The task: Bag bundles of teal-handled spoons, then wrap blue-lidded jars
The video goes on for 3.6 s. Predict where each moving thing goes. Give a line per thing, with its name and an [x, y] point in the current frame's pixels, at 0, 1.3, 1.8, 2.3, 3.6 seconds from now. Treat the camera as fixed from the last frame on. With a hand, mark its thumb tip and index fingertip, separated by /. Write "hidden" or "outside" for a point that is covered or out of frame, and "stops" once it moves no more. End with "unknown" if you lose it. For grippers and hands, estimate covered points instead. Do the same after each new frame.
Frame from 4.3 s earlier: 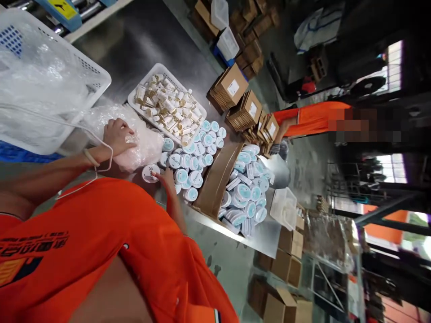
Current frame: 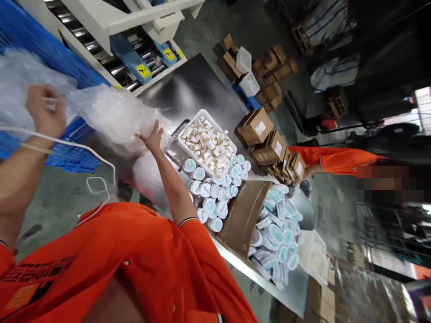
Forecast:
clear plastic bag: [146, 172] [159, 169] [160, 182] [159, 176] [163, 174]
stack of round teal-labelled tins: [192, 204] [192, 204] [192, 204] [184, 200] [189, 193]
left hand: [86, 95]/[81, 91] [155, 151]/[152, 143] [166, 184]/[164, 183] [163, 185]/[163, 184] [174, 189]/[173, 186]

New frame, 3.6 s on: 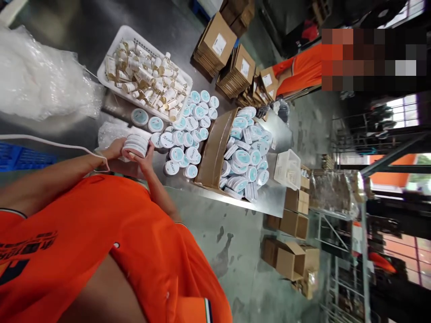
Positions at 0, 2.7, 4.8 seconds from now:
right hand: [131, 150]/[146, 141] [130, 128]/[132, 122] [165, 158]/[172, 157]

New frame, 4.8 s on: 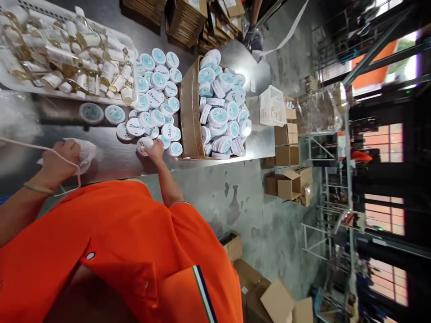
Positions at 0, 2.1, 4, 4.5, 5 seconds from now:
clear plastic bag: [77, 154] [58, 155] [70, 144] [70, 144] [66, 143]
stack of round teal-labelled tins: [145, 145] [84, 133] [111, 146] [110, 150] [106, 148]
left hand: [76, 153]/[75, 153] [72, 161]/[79, 162] [99, 155]/[102, 139] [104, 150]/[108, 140] [97, 154]/[102, 139]
right hand: [143, 148]/[150, 144] [95, 144]/[85, 124] [103, 156]/[117, 140] [103, 148]/[104, 139] [100, 158]/[101, 139]

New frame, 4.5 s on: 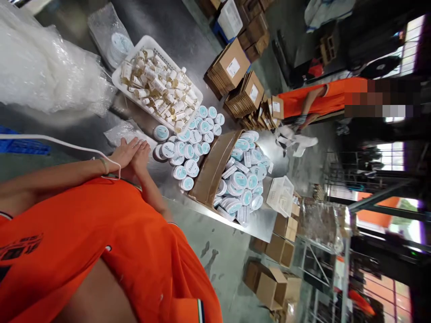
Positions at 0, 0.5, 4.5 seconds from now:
clear plastic bag: [123, 134] [120, 133] [111, 35]
stack of round teal-labelled tins: [138, 153] [138, 149] [116, 45]
left hand: [135, 151]/[143, 144] [129, 151]/[140, 142] [113, 140]/[114, 125]
right hand: [134, 148]/[139, 141] [127, 153]/[138, 140] [186, 172]/[186, 171]

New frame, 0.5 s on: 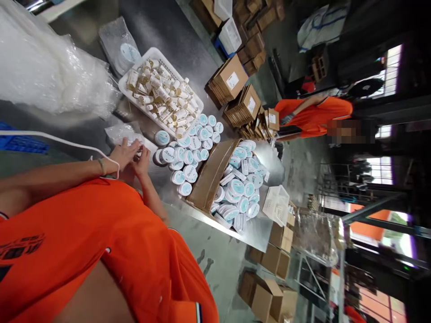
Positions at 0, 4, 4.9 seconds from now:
clear plastic bag: [123, 135] [121, 44] [121, 44]
stack of round teal-labelled tins: [138, 153] [125, 54] [125, 54]
stack of round teal-labelled tins: hidden [183, 179] [160, 170]
left hand: [130, 154]/[141, 145] [115, 143]/[117, 128] [12, 63]/[11, 73]
right hand: [127, 156]/[139, 143] [185, 177]/[185, 176] [152, 174]/[165, 161]

